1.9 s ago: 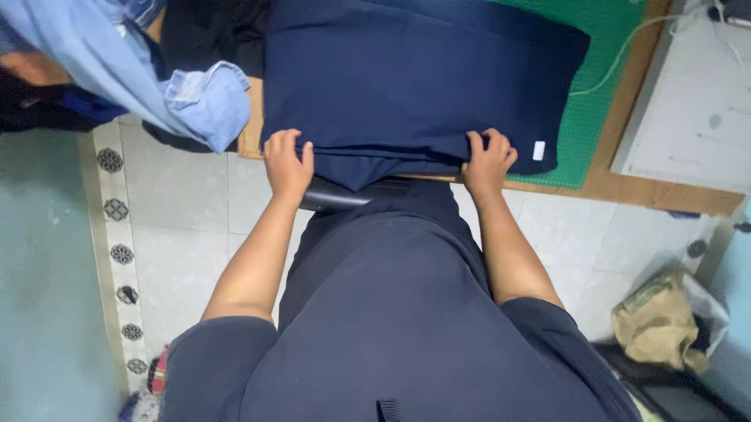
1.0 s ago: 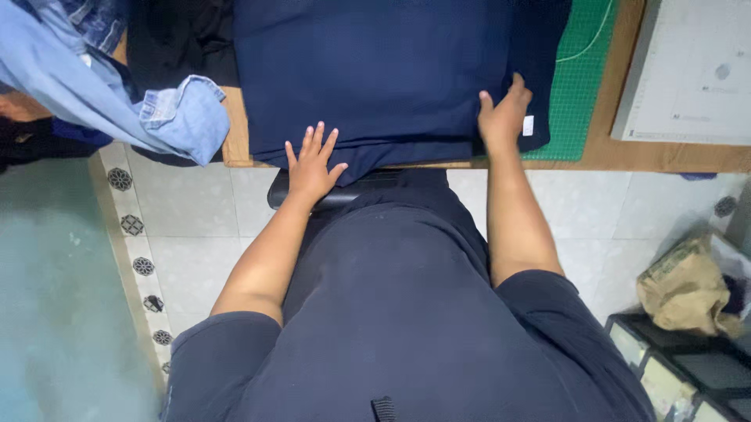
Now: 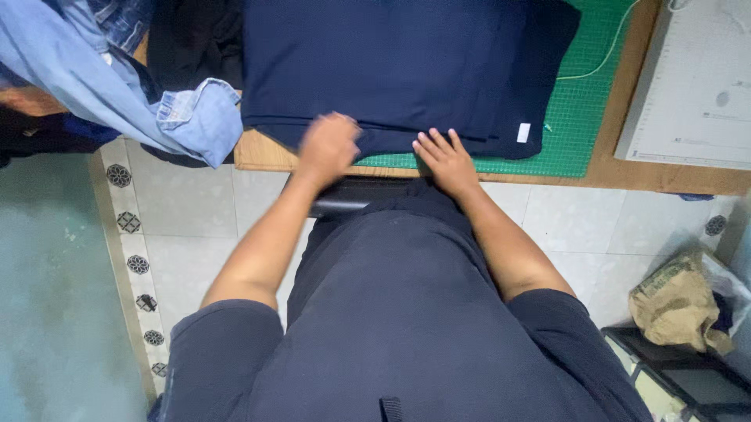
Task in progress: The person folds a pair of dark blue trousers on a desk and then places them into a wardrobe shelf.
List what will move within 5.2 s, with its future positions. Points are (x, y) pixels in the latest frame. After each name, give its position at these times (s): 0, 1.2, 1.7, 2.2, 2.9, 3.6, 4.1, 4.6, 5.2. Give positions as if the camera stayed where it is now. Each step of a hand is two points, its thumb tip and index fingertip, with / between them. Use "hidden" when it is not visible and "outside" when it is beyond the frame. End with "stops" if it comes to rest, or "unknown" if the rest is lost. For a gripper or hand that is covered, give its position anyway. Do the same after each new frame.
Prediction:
dark blue trousers: (401, 70) (406, 80) (406, 82) (408, 83) (402, 92) (405, 81) (462, 86) (478, 86) (491, 88)
left hand: (355, 147)/(354, 127) (346, 174)/(346, 153) (375, 186)/(387, 154) (356, 184)/(352, 167) (333, 176)/(331, 182) (268, 99)/(253, 98) (434, 123)/(434, 109) (421, 155)/(418, 144) (446, 151)/(408, 109)
right hand: (430, 158)/(412, 140) (450, 160)/(445, 150) (452, 162)/(448, 154) (443, 164)/(450, 160) (449, 165)/(446, 157) (429, 176)/(434, 164) (483, 140)/(481, 122) (501, 117)/(523, 78) (547, 118)/(559, 100)

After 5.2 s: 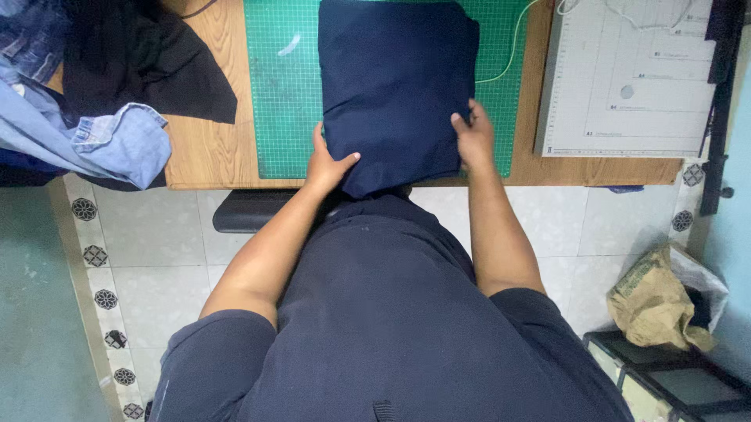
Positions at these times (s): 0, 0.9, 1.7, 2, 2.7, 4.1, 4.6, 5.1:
dark blue trousers: (397, 94) (408, 94) (350, 67) (352, 71) (351, 88) (334, 87) (335, 83) (327, 66)
left hand: (359, 156)/(319, 118) (364, 108)/(358, 116) (339, 146)/(335, 155) (305, 153)/(289, 150) (295, 171)/(280, 180) (268, 65)/(243, 41) (269, 36)/(263, 30) outside
right hand: (456, 119)/(467, 102) (389, 168)/(424, 129) (420, 144)/(438, 122) (426, 126)/(447, 111) (434, 142)/(444, 151) (389, 49)/(404, 18) (373, 10)/(379, 4) outside

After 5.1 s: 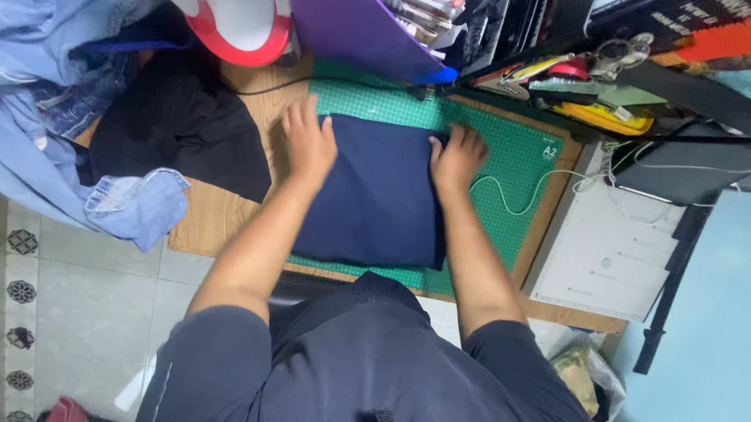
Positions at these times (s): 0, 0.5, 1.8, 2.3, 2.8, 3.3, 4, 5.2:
dark blue trousers: (375, 191) (373, 187) (382, 199) (382, 199) (377, 199) (339, 221) (367, 205) (355, 221)
left hand: (331, 117)/(315, 94) (342, 136)/(335, 103) (335, 261)/(337, 234) (289, 251)/(274, 235) (306, 266)/(302, 258) (353, 320)/(324, 272) (323, 273)/(319, 250) (311, 182)/(288, 168)
right hand: (434, 138)/(451, 127) (412, 164)/(432, 136) (386, 274)/(400, 242) (378, 279)/(391, 250) (335, 250)/(326, 231) (364, 249)/(371, 230) (413, 269)/(426, 259) (404, 196)/(424, 187)

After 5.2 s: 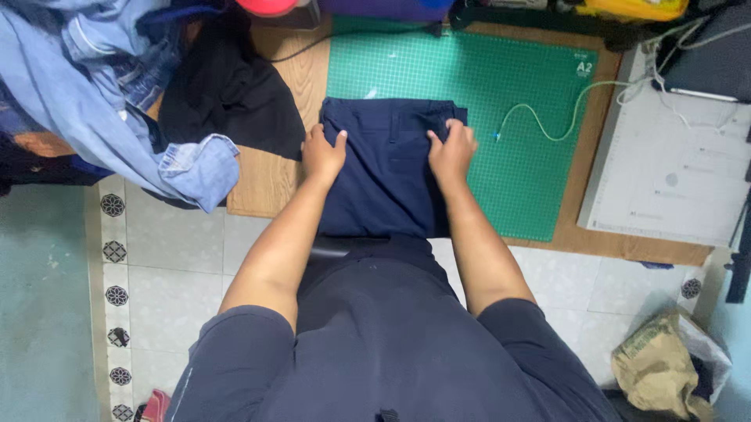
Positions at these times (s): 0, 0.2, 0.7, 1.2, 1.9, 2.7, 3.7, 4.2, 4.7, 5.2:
left hand: (341, 134)/(319, 124) (336, 124)/(324, 124) (331, 120)/(321, 123) (333, 164)/(322, 170) (321, 213)/(318, 213) (320, 176)/(319, 185) (336, 140)/(320, 136) (341, 133)/(328, 133) (337, 112)/(322, 117) (325, 106)/(321, 112)
right hand: (430, 132)/(449, 119) (444, 120)/(456, 114) (443, 109)/(455, 120) (459, 150)/(464, 155) (454, 207)/(465, 205) (448, 185)/(463, 179) (449, 141)/(453, 140) (449, 149)/(463, 134) (451, 111)/(449, 103) (460, 108)/(467, 102)

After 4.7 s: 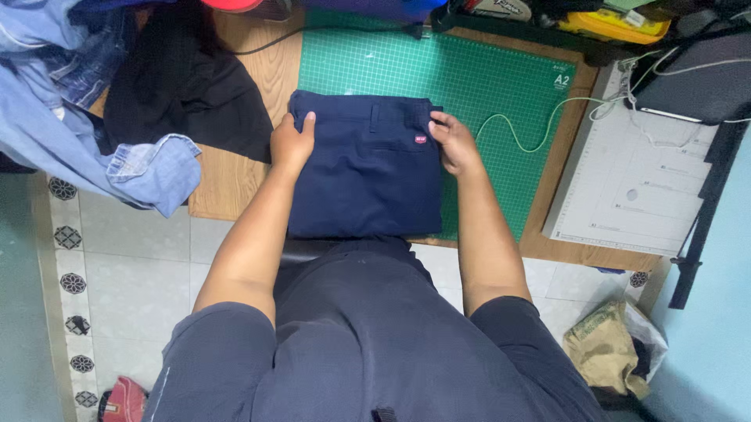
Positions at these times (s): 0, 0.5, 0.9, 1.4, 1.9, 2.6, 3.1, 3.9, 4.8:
left hand: (311, 116)/(294, 119) (298, 108)/(294, 113) (301, 105)/(295, 109) (299, 179)/(295, 188) (310, 226)/(295, 230) (371, 206)/(366, 184) (333, 171)/(315, 145) (370, 212)/(367, 180) (315, 199)/(304, 190)
right hand: (430, 122)/(429, 113) (440, 116)/(447, 110) (436, 109)/(446, 101) (447, 156)/(450, 163) (440, 208)/(447, 214) (395, 195)/(406, 178) (383, 191)/(409, 148) (370, 224)/(370, 187) (392, 227)/(408, 188)

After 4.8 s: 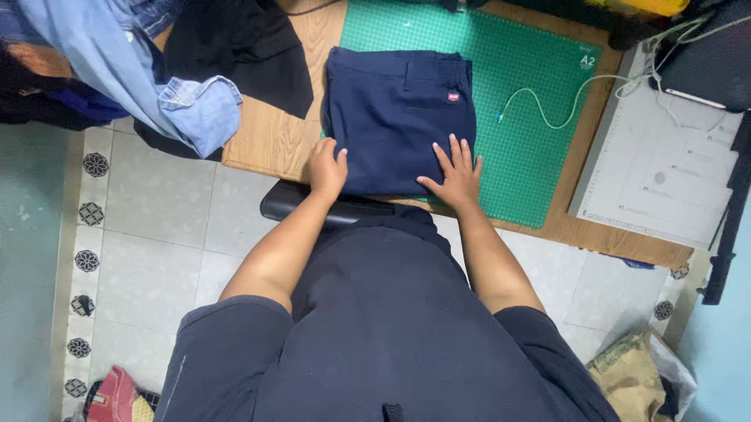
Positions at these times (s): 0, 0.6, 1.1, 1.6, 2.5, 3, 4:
left hand: (344, 150)/(335, 140) (344, 152)/(341, 152) (338, 154)/(333, 150) (342, 176)/(333, 179) (371, 89)/(360, 54) (366, 79)/(353, 50) (380, 113)/(376, 78)
right hand: (418, 182)/(436, 145) (402, 159)/(416, 132) (343, 116)/(343, 114) (330, 97)/(318, 84) (451, 60)/(464, 58) (448, 36)/(462, 54) (418, 114)/(443, 83)

